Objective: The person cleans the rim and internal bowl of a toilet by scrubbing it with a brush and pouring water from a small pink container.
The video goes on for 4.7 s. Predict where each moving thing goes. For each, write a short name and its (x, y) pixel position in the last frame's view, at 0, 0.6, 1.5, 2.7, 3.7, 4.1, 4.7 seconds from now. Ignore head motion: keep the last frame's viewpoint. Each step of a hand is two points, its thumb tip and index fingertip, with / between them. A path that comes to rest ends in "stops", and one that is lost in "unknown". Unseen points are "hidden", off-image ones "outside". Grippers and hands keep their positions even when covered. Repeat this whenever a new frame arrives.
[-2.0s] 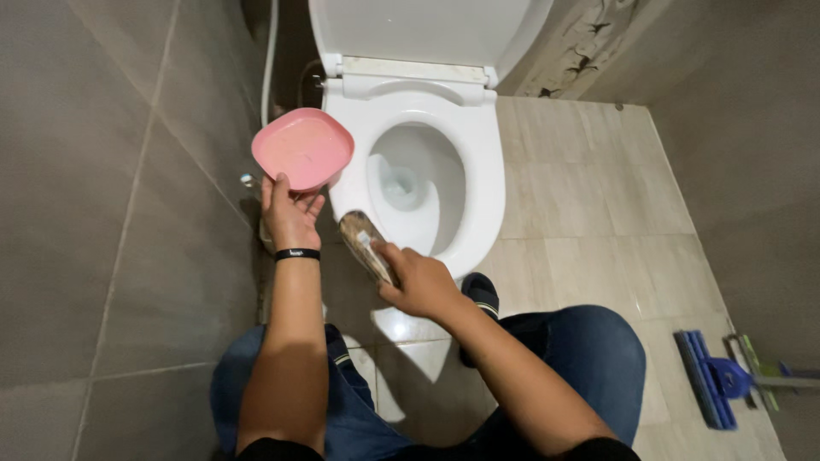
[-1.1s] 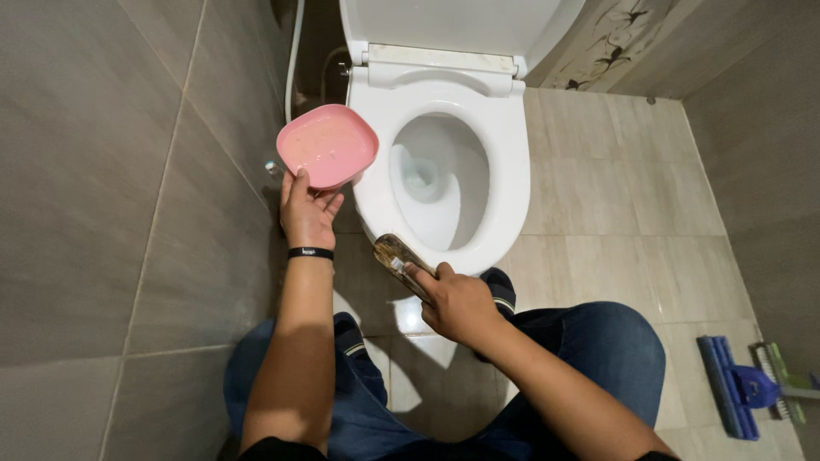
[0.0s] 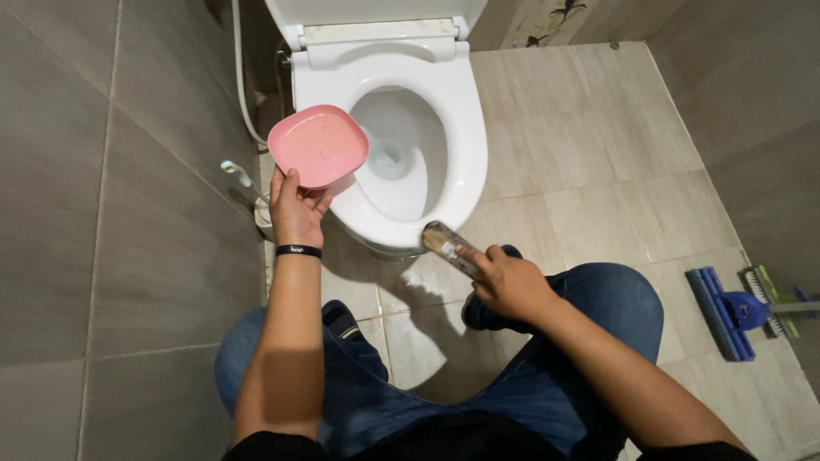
small pink container: (318, 147) (333, 154) (327, 156) (333, 153) (349, 154) (356, 146) (362, 144)
wooden scrub brush: (455, 251) (452, 241) (440, 233) (417, 240) (468, 211) (445, 211) (451, 203)
left hand: (292, 171)/(286, 155) (305, 177)/(299, 159) (300, 180)/(296, 164) (305, 177)/(301, 160) (320, 175)/(316, 159) (327, 170)/(324, 154) (335, 164)/(331, 150)
right hand: (478, 285)/(464, 247) (462, 279)/(458, 233) (455, 266)/(447, 223) (439, 279)/(423, 234) (480, 239)/(471, 201) (459, 229)/(447, 204) (472, 224)/(453, 195)

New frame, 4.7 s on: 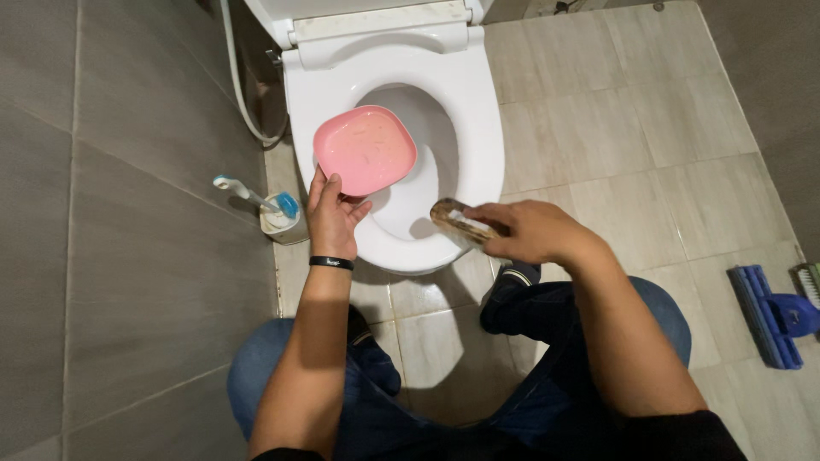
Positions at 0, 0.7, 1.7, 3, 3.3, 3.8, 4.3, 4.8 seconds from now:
small pink container: (365, 151) (397, 136) (380, 131) (379, 129) (380, 129) (380, 130) (380, 132) (389, 129)
wooden scrub brush: (465, 223) (482, 246) (499, 153) (478, 163) (497, 165) (504, 162) (493, 161) (509, 118)
left hand: (335, 177)/(331, 158) (364, 162)/(362, 143) (347, 157)/(345, 138) (349, 155)/(346, 138) (349, 155)/(345, 138) (350, 156)/(346, 138) (350, 157)/(347, 140) (358, 154)/(354, 137)
right hand: (489, 248)/(468, 211) (474, 283)/(504, 233) (497, 189)/(514, 141) (486, 201)/(491, 153) (504, 196)/(510, 153) (512, 192)/(514, 150) (507, 191)/(507, 148) (505, 151)/(526, 112)

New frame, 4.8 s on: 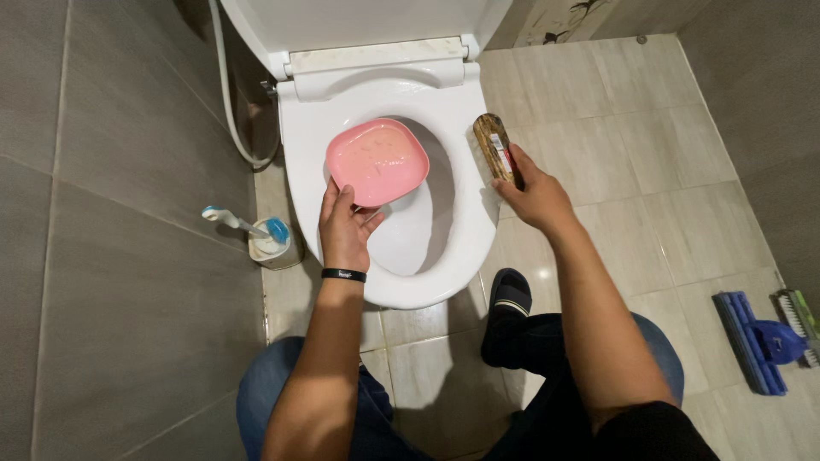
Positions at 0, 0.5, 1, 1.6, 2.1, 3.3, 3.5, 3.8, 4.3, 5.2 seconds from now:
small pink container: (378, 163) (383, 163) (392, 166) (389, 166) (386, 167) (387, 158) (386, 156) (382, 157) (380, 157) (360, 158)
wooden scrub brush: (498, 151) (484, 129) (477, 114) (479, 96) (478, 87) (472, 101) (450, 101) (473, 103) (465, 106) (443, 125)
left hand: (347, 188)/(343, 170) (353, 186)/(347, 166) (360, 189)/(354, 168) (360, 190)/(352, 170) (358, 190)/(347, 172) (357, 181)/(349, 164) (356, 180)/(348, 163) (352, 181)/(346, 164) (349, 181)/(341, 163) (331, 185)/(326, 166)
right hand: (495, 184)/(515, 144) (483, 161)/(501, 121) (478, 151)/(496, 108) (477, 140)/(493, 88) (479, 129)/(497, 82) (482, 139)/(485, 87) (461, 140)/(465, 89) (481, 140)/(487, 92) (480, 146)/(480, 93) (473, 155)/(449, 110)

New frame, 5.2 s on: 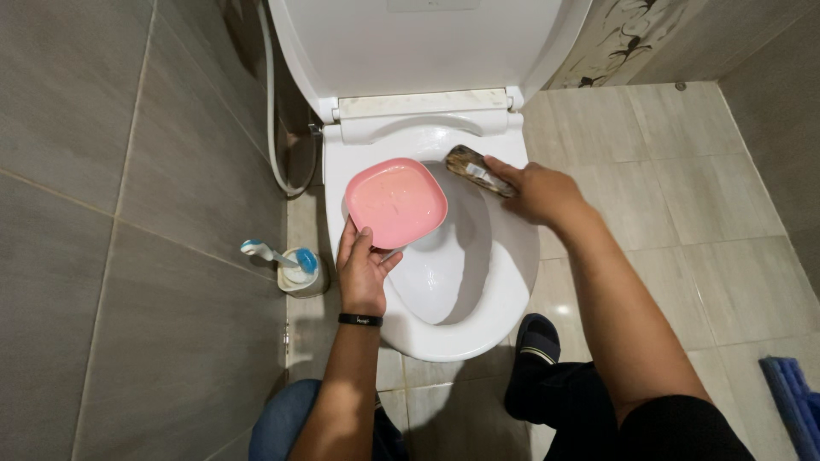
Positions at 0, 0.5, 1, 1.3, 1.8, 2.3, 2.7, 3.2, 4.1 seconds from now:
small pink container: (396, 204) (396, 205) (389, 205) (385, 205) (360, 200) (347, 200) (344, 201) (328, 200) (297, 200)
wooden scrub brush: (480, 173) (478, 171) (469, 151) (465, 145) (462, 152) (453, 162) (428, 168) (413, 151) (363, 155)
left hand: (366, 230)/(361, 209) (366, 230)/(360, 210) (359, 233)/(353, 213) (355, 233)/(350, 213) (332, 232)/(328, 213) (321, 234)/(316, 214) (316, 234)/(314, 215) (303, 236)/(298, 217) (274, 240)/(270, 224)
right hand: (509, 205)/(487, 159) (506, 200)/(485, 155) (488, 190)/(482, 138) (477, 186)/(476, 132) (481, 190)/(471, 137) (477, 191)/(461, 147) (451, 200)/(442, 149) (426, 188)/(428, 136) (381, 195)/(374, 141)

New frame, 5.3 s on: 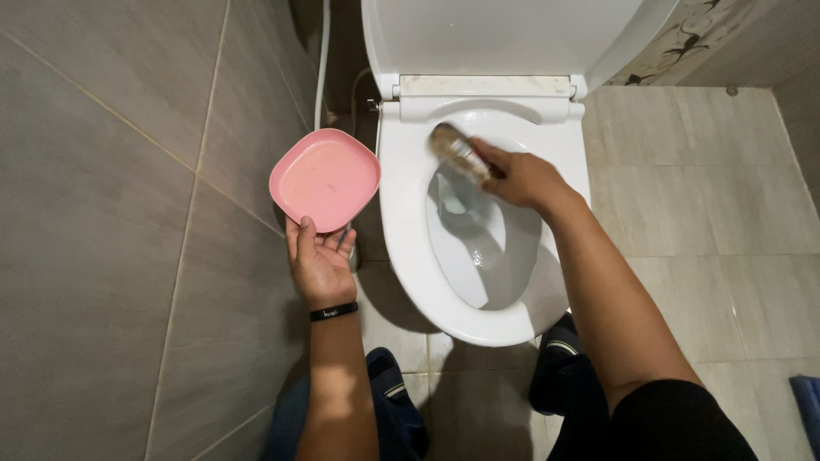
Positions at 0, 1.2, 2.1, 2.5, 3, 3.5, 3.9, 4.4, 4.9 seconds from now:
wooden scrub brush: (463, 155) (455, 172) (428, 186) (406, 177) (423, 178) (430, 181) (436, 220) (433, 226) (424, 256)
right hand: (481, 189)/(473, 138) (469, 206)/(472, 156) (453, 215)/(440, 167) (429, 214)/(421, 162) (442, 215)/(436, 164) (452, 217)/(445, 165) (464, 247)/(445, 197) (450, 263)/(447, 206) (449, 290)/(435, 232)

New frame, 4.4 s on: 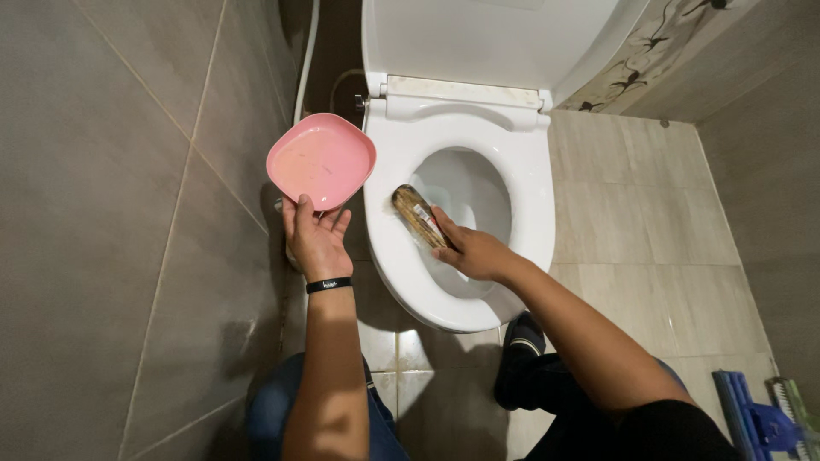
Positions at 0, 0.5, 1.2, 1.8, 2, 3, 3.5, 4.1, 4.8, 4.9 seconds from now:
small pink container: (322, 161) (321, 164) (321, 166) (322, 171) (325, 173) (363, 188) (369, 190) (372, 190) (380, 193) (381, 193)
wooden scrub brush: (422, 219) (412, 245) (412, 247) (418, 260) (411, 282) (413, 273) (417, 275) (436, 292) (474, 318) (490, 320)
left hand: (302, 197)/(292, 183) (303, 198)/(292, 184) (301, 203)/(289, 187) (301, 206)/(288, 192) (303, 207)/(293, 190) (339, 217)/(328, 198) (344, 218)/(333, 199) (347, 219)/(336, 199) (355, 219)/(343, 199) (355, 219)/(344, 198)
right hand: (435, 254)/(435, 202) (434, 278)/(424, 224) (429, 283)/(426, 231) (436, 300)/(432, 243) (433, 318)/(426, 261) (429, 311)/(432, 256) (433, 317)/(434, 261) (451, 332)/(453, 276) (487, 361)/(489, 302) (507, 363)/(508, 304)

